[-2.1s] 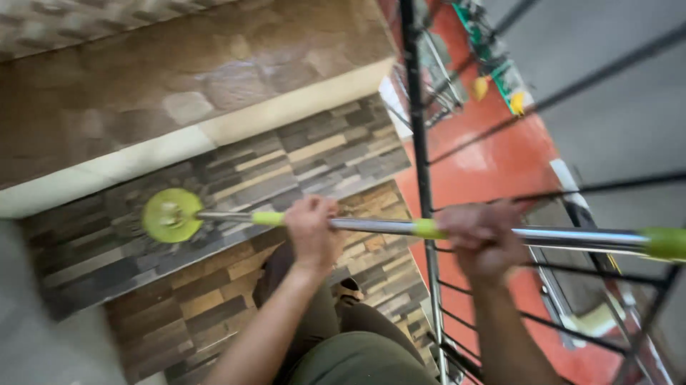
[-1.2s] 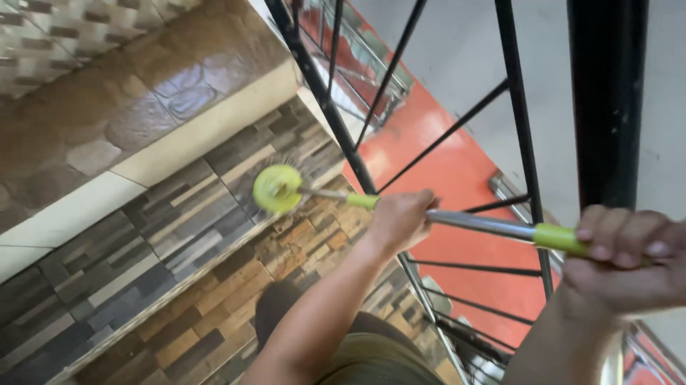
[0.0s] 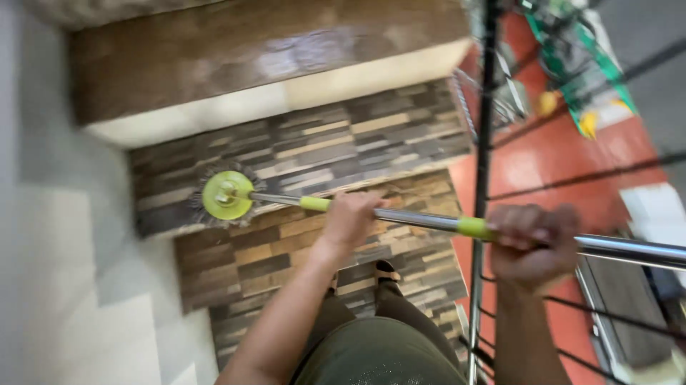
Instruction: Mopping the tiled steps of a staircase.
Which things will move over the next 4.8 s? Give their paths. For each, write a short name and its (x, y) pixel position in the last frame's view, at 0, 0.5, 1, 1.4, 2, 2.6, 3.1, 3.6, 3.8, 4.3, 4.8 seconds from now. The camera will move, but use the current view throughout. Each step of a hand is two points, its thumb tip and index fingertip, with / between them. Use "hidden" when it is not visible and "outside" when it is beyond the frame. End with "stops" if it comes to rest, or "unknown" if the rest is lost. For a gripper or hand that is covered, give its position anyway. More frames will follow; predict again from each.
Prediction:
green spin mop with metal handle: (402, 217) (614, 265) (487, 214) (301, 211) (557, 218) (559, 217) (336, 206) (487, 222) (596, 256) (592, 238) (314, 207)
left hand: (379, 199)/(388, 195) (573, 242)/(575, 241) (446, 206)/(455, 200) (279, 198)/(272, 200) (520, 196)/(514, 196) (513, 203)/(512, 198) (311, 210)/(306, 201) (449, 211)/(449, 215) (549, 230)/(541, 227) (547, 227)/(536, 221) (293, 215)/(288, 204)
right hand: (561, 214)/(549, 241) outside outside/(669, 272) (375, 212)/(370, 233) outside outside (427, 194)/(422, 220) (680, 249)/(650, 277) outside outside (393, 197)/(391, 208)

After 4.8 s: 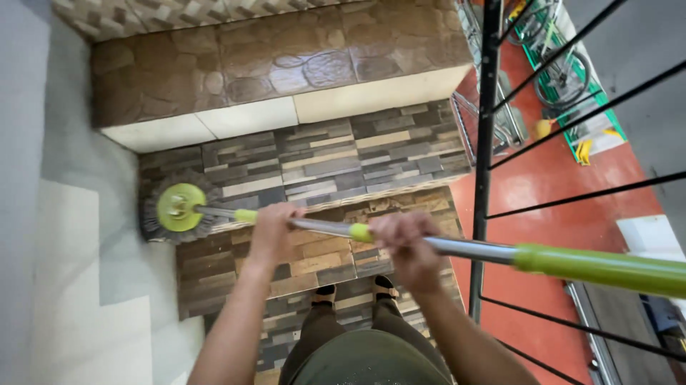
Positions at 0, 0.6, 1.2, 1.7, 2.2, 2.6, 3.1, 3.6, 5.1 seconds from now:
green spin mop with metal handle: (327, 227) (527, 255) (609, 245) (355, 196) (430, 190) (616, 228) (488, 210) (339, 200) (332, 197)
left hand: (304, 233)/(300, 222) (478, 233)/(480, 234) (558, 224)/(558, 223) (325, 181)/(325, 195) (394, 166)/(388, 182) (564, 210)/(563, 208) (443, 209)/(446, 206) (307, 191)/(305, 198) (304, 199)/(300, 194)
right hand: (405, 221)/(402, 232) outside outside (448, 192)/(448, 207) (558, 203)/(556, 216) outside outside/(683, 249) (431, 180)/(420, 209) (410, 188)/(408, 212)

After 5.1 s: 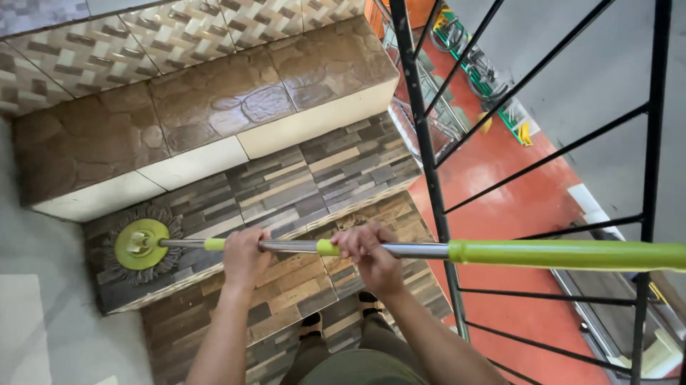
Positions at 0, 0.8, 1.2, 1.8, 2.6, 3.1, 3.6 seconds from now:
green spin mop with metal handle: (297, 246) (588, 298) (592, 326) (464, 289) (315, 273) (312, 274) (345, 280)
left hand: (272, 248)/(267, 245) (545, 277)/(548, 275) (547, 318)/(554, 314) (431, 296)/(427, 294) (302, 291)/(297, 284) (301, 280)/(289, 289) (325, 268)/(317, 282)
right hand: (367, 230)/(370, 253) outside outside (595, 277)/(578, 300) (355, 249)/(356, 253) (382, 238)/(377, 254) (435, 266)/(429, 283)

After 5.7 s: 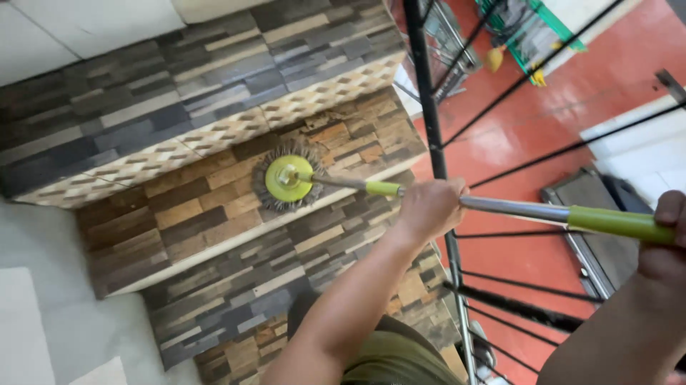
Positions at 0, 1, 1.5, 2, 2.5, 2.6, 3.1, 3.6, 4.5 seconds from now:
green spin mop with metal handle: (488, 204) (363, 248) (539, 238) (416, 231) (221, 249) (256, 244) (482, 218) (478, 223) (406, 232)
left hand: (455, 195)/(448, 197) (328, 224)/(326, 234) (507, 210)/(500, 209) (379, 217)/(380, 215) (209, 233)/(206, 241) (243, 225)/(241, 231) (450, 184)/(446, 187) (433, 203)/(429, 204) (376, 213)/(364, 227)
right hand: (634, 248)/(683, 241) (547, 274)/(530, 298) outside (583, 299)/(615, 309) (318, 233)/(322, 265) (363, 241)/(365, 272) (629, 344)/(603, 357) outside/(672, 312) (634, 264)/(627, 263)

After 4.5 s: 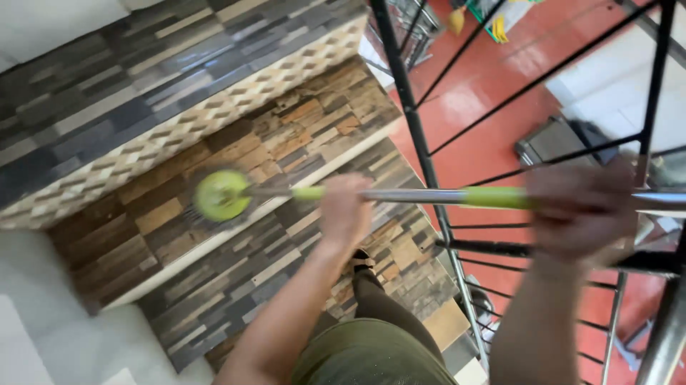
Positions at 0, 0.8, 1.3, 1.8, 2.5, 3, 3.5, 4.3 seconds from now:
green spin mop with metal handle: (405, 196) (358, 214) (345, 224) (509, 186) (275, 218) (382, 191) (515, 170) (265, 234)
left hand: (373, 184)/(364, 199) (323, 220)/(331, 212) (314, 219)/(311, 222) (467, 161)/(458, 162) (250, 218)/(246, 220) (345, 175)/(337, 187) (470, 148)/(461, 150) (236, 231)/(229, 241)
right hand: (630, 187)/(623, 187) (522, 177)/(507, 196) (495, 212)/(494, 239) outside/(681, 282) (371, 190)/(379, 204) (548, 193)/(542, 217) outside (362, 189)/(364, 222)

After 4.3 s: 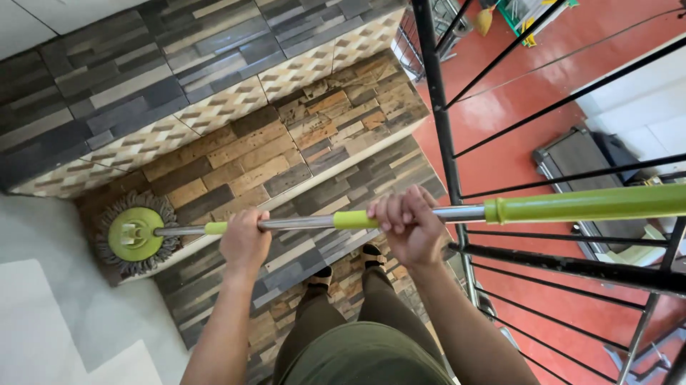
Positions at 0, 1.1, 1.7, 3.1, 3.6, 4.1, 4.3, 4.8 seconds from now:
green spin mop with metal handle: (305, 222) (574, 216) (558, 193) (584, 204) (371, 200) (242, 188) (238, 177) (191, 200)
left hand: (270, 216)/(262, 225) (521, 179)/(518, 178) (501, 170)/(504, 165) (539, 192)/(530, 182) (328, 209)/(329, 208) (248, 201)/(238, 210) (252, 200)/(243, 196) (205, 224)/(189, 214)
right hand: (419, 188)/(416, 221) outside outside outside (540, 134)/(534, 177) (348, 64)/(361, 114) (275, 93)/(292, 118) (219, 145)/(235, 166)

